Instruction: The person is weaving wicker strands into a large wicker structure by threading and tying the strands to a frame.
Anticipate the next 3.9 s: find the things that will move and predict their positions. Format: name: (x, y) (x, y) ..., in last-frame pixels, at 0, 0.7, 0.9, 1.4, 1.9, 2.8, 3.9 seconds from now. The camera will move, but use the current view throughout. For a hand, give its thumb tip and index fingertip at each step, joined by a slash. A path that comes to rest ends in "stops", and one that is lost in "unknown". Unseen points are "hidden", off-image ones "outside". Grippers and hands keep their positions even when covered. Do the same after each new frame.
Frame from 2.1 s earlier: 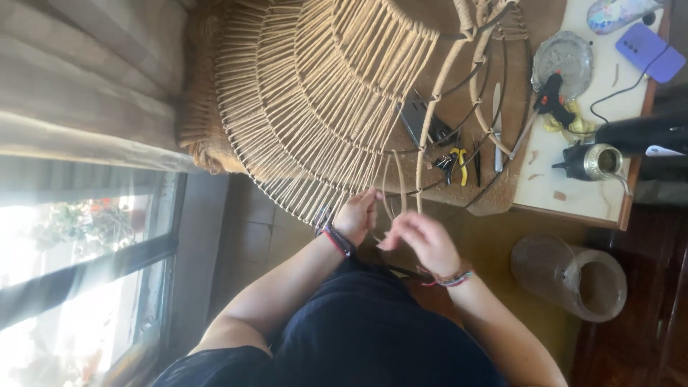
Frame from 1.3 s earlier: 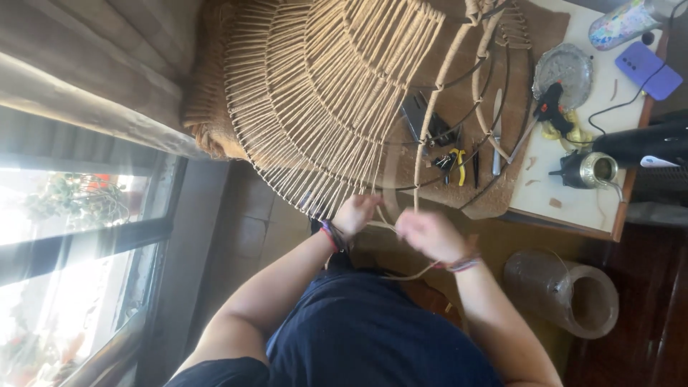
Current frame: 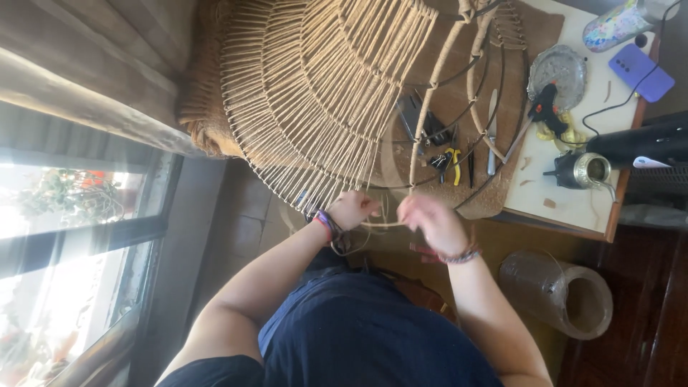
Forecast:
long tan wicker strand: (385, 225) (379, 216) (385, 225) (382, 210) (386, 222) (389, 214) (372, 196)
left hand: (376, 204)/(372, 210) (387, 204)/(370, 212) (372, 206)/(368, 210) (373, 196)/(370, 209) (383, 196)/(372, 208) (366, 193)/(382, 200) (366, 190)/(374, 200)
right hand: (415, 205)/(407, 216) (403, 188)/(384, 189) (418, 195)/(407, 214) (400, 225)/(395, 229) (413, 147)/(411, 140) (417, 166)/(392, 153) (368, 187)/(371, 190)

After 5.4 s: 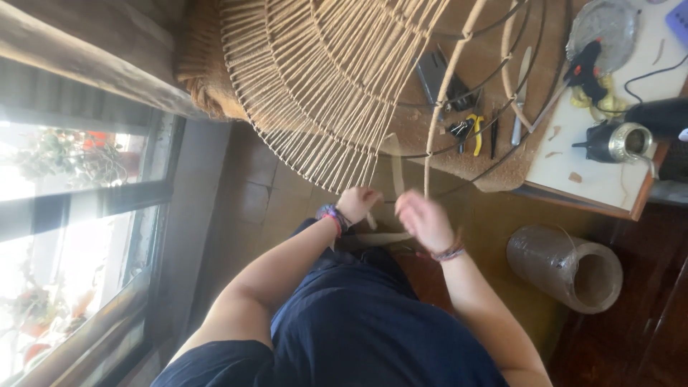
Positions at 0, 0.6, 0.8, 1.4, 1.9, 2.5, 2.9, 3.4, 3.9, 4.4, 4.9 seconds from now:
long tan wicker strand: (385, 236) (379, 215) (395, 206) (406, 212) (375, 205) (386, 190) (390, 190) (379, 228) (383, 207) (388, 205) (388, 220)
left hand: (382, 194)/(373, 200) (379, 175)/(382, 198) (396, 208)/(376, 210) (392, 214)/(376, 214) (380, 194)/(369, 212) (380, 196)/(374, 213) (384, 201)/(376, 219) (385, 204)/(374, 217) (386, 202)/(375, 213) (385, 201)/(368, 216) (366, 200)/(374, 201)
right hand: (407, 205)/(397, 210) (394, 234)/(394, 243) (436, 170)/(411, 168) (436, 150)/(426, 145) (398, 165)/(382, 160) (411, 152)/(405, 158) (389, 203)/(392, 202) (386, 207)/(380, 202) (393, 184)/(378, 185) (392, 183)/(382, 178) (411, 244)/(405, 230)

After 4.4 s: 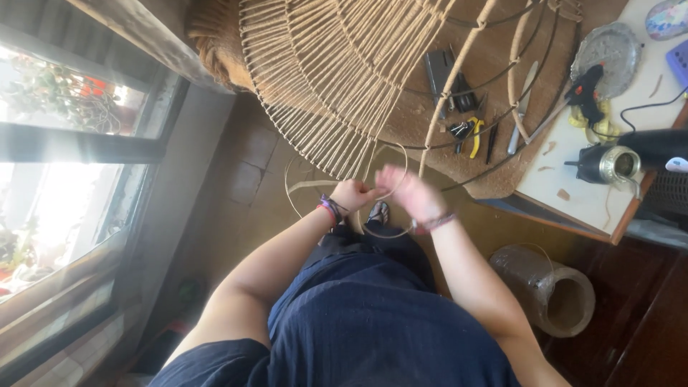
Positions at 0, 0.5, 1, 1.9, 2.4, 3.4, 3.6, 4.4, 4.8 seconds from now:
long tan wicker strand: (385, 196) (382, 214) (375, 221) (385, 233) (378, 222) (370, 215) (381, 227) (368, 214) (368, 204)
left hand: (382, 192)/(363, 204) (363, 190)/(370, 192) (364, 186)/(370, 192) (361, 195)/(373, 192) (367, 202)/(371, 214) (364, 205)/(359, 226) (367, 226)/(352, 228) (360, 206)/(364, 220) (359, 226)/(354, 224)
right hand: (393, 173)/(383, 167) (402, 239)/(398, 225) (399, 206)/(394, 196) (387, 234)/(381, 242) (388, 238)/(390, 244) (387, 246)/(385, 251) (387, 210)/(373, 207) (370, 243)/(367, 246) (382, 223)/(370, 222)

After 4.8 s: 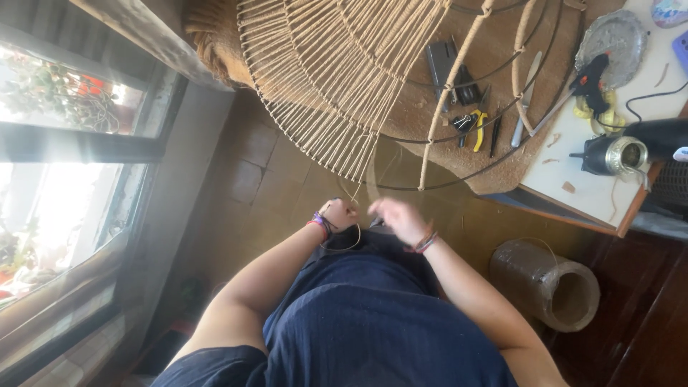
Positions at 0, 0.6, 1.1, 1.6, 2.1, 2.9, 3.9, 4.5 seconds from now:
long tan wicker strand: (370, 193) (370, 197) (380, 222) (376, 188) (360, 195) (354, 179) (377, 141) (394, 135)
left hand: (361, 216)/(356, 215) (367, 197)/(357, 216) (372, 222)/(352, 222) (359, 196)/(362, 213) (356, 198)/(362, 204) (348, 179)/(354, 185) (381, 160)/(376, 157) (388, 144)/(387, 143)
right hand: (385, 212)/(373, 212) (385, 226)/(379, 216) (406, 187)/(389, 175) (379, 198)/(390, 203) (370, 192)/(364, 191) (372, 210)/(372, 209) (400, 117)/(391, 120) (409, 133)/(400, 136)

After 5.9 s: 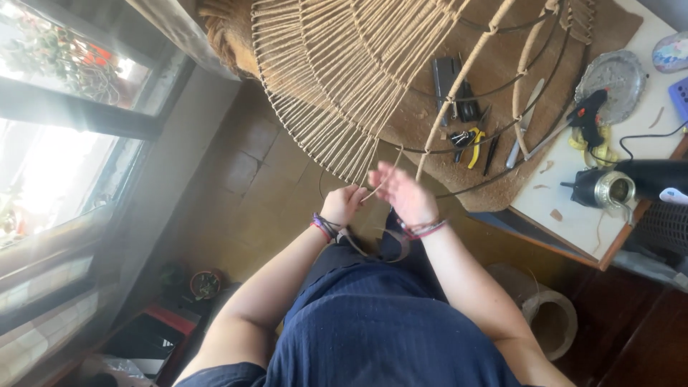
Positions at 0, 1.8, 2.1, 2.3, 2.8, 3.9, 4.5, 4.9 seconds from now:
long tan wicker strand: (374, 191) (375, 237) (377, 200) (384, 209) (369, 210) (391, 196) (380, 132) (403, 81)
left hand: (365, 190)/(362, 202) (366, 189)/(367, 200) (369, 190)/(363, 202) (365, 183)/(374, 194) (367, 183)/(374, 196) (358, 191)/(366, 164) (384, 156)/(385, 131) (404, 93)/(400, 74)
right hand: (399, 172)/(379, 162) (388, 205)/(384, 209) (409, 173)/(386, 169) (372, 233)/(372, 235) (381, 226)/(378, 225) (437, 174)/(428, 172) (397, 80)/(396, 86) (416, 71)/(411, 88)

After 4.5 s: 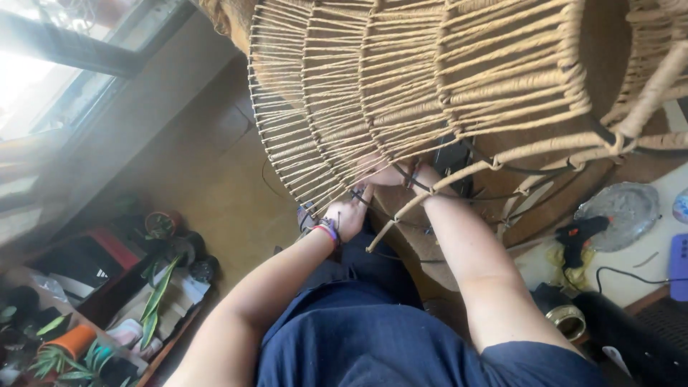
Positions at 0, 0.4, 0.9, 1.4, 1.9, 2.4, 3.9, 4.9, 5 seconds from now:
long tan wicker strand: (365, 185) (404, 150) (412, 213) (386, 308) (367, 263) (369, 305) (360, 313) (324, 308) (353, 296)
left hand: (362, 210)/(372, 184) (394, 181)/(398, 156) (402, 240)/(395, 240) (344, 271)/(340, 254) (343, 267)/(336, 284) (337, 276)/(341, 285) (350, 286)/(331, 276) (348, 274)/(333, 290) (346, 283)/(328, 281)
right hand: (402, 137)/(400, 140) (427, 135)/(417, 148) (438, 220)/(442, 213) (465, 263)/(437, 254) (335, 306)/(337, 304) (460, 287)/(440, 260) (403, 310)/(383, 286) (344, 319)/(340, 325) (376, 321)/(366, 299)

